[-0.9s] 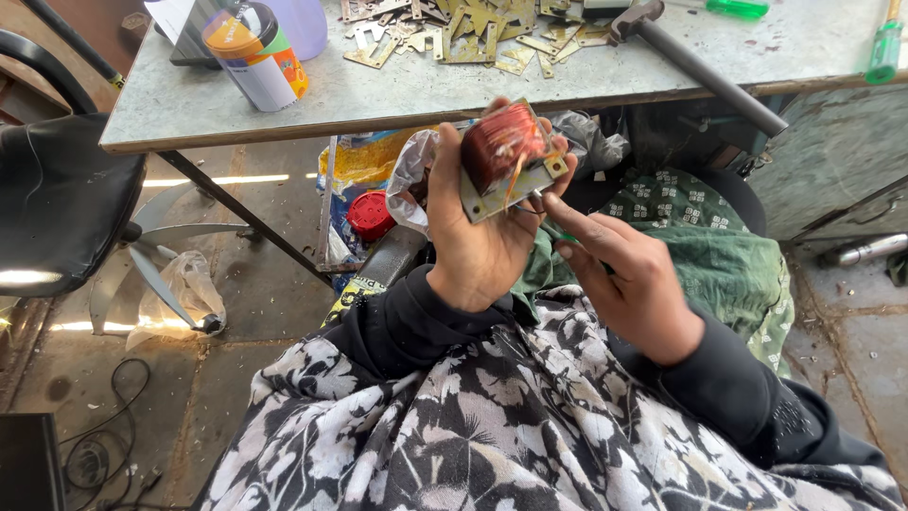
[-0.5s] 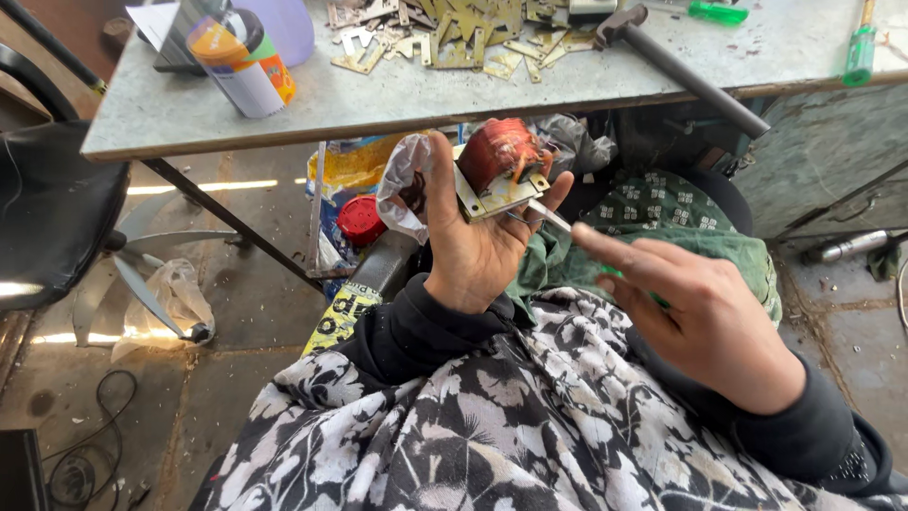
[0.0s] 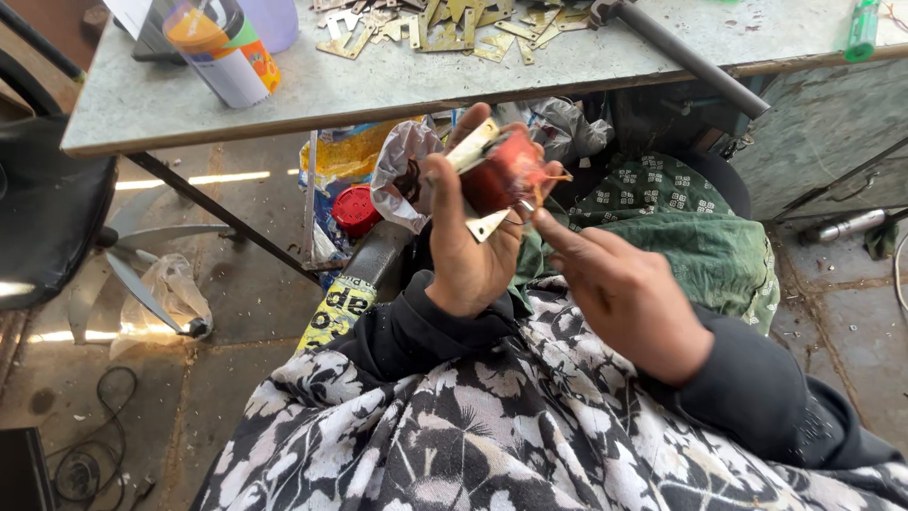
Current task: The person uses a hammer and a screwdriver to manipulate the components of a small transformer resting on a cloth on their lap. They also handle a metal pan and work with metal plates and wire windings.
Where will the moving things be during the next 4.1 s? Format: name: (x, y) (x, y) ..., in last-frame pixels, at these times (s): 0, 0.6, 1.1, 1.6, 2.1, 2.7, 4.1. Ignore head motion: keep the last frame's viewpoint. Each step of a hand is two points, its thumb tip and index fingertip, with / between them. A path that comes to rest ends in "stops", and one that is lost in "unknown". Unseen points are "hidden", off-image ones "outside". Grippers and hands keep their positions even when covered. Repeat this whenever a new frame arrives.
small transformer with copper windings: (499, 176) (519, 191) (518, 201) (532, 256) (507, 231) (533, 239) (523, 222)
green-handled screwdriver: (542, 224) (559, 243) (569, 258) (592, 291) (618, 328) (565, 301) (666, 248)
left hand: (425, 165)/(485, 115) (442, 176)/(515, 140) (441, 208)/(508, 135) (477, 321)/(543, 167) (541, 351)/(472, 169) (523, 328)/(499, 177) (452, 180)/(555, 167)
right hand: (564, 266)/(538, 210) (572, 283)/(542, 218) (567, 277)/(570, 228) (592, 297)/(588, 269) (646, 354)/(622, 300) (578, 344)/(552, 300) (653, 267)/(657, 231)

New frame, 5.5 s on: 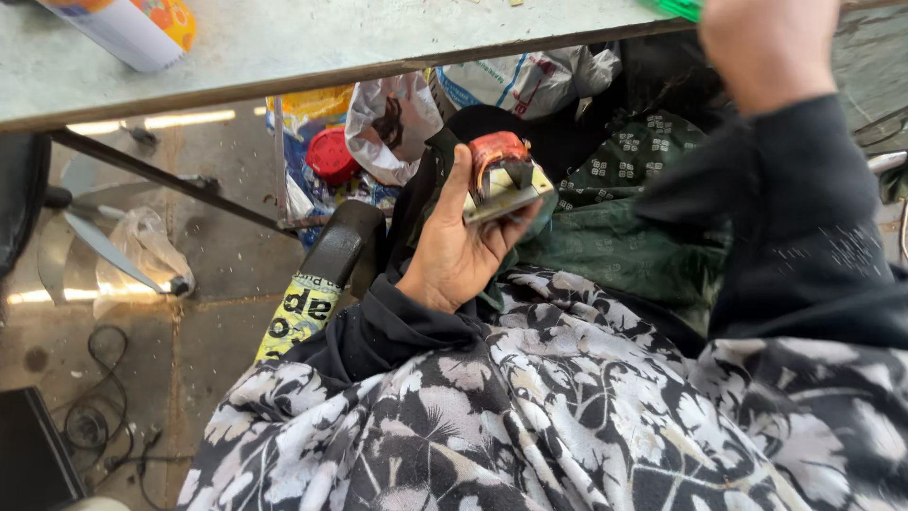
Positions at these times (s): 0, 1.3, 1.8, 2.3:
small transformer with copper windings: (502, 175) (486, 211) (468, 198) (491, 175)
claw hammer with dark handle: hidden (703, 99) (599, 202) (575, 217)
left hand: (452, 154)/(511, 154) (442, 248)/(499, 202) (468, 227)/(476, 179) (492, 203)/(470, 148)

